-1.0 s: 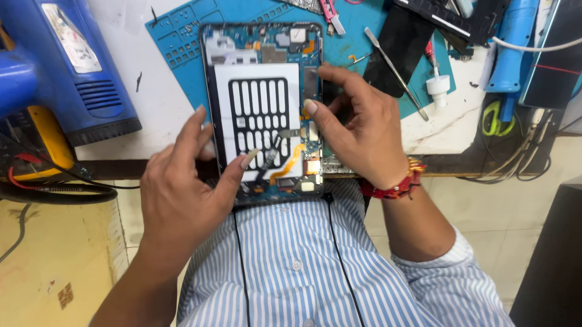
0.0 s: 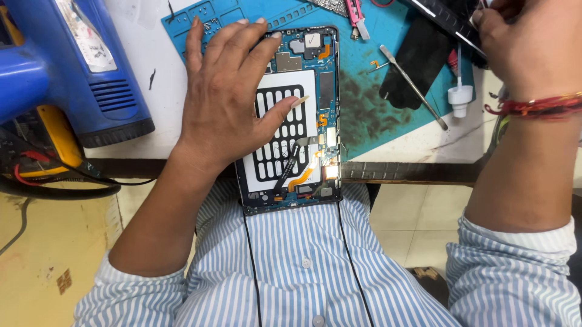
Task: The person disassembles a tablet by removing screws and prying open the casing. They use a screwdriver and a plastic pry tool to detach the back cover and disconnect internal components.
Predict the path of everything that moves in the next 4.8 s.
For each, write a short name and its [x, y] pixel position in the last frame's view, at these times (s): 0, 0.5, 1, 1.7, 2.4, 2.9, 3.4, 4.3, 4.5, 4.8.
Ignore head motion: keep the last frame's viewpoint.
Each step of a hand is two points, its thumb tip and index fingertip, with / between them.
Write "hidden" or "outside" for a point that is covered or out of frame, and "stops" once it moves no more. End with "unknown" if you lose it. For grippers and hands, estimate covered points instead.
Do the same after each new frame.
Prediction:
metal tweezers: hidden hidden hidden [452, 38] [457, 128] [370, 120] [358, 120] [373, 110] [355, 120] [351, 121]
left hand: [295, 102]/[273, 41] [291, 100]/[271, 45] [291, 99]/[270, 49] [301, 98]/[288, 47] [316, 138]/[292, 128] [321, 114]/[294, 37] [320, 115]/[296, 35] [319, 115]/[294, 35] stops

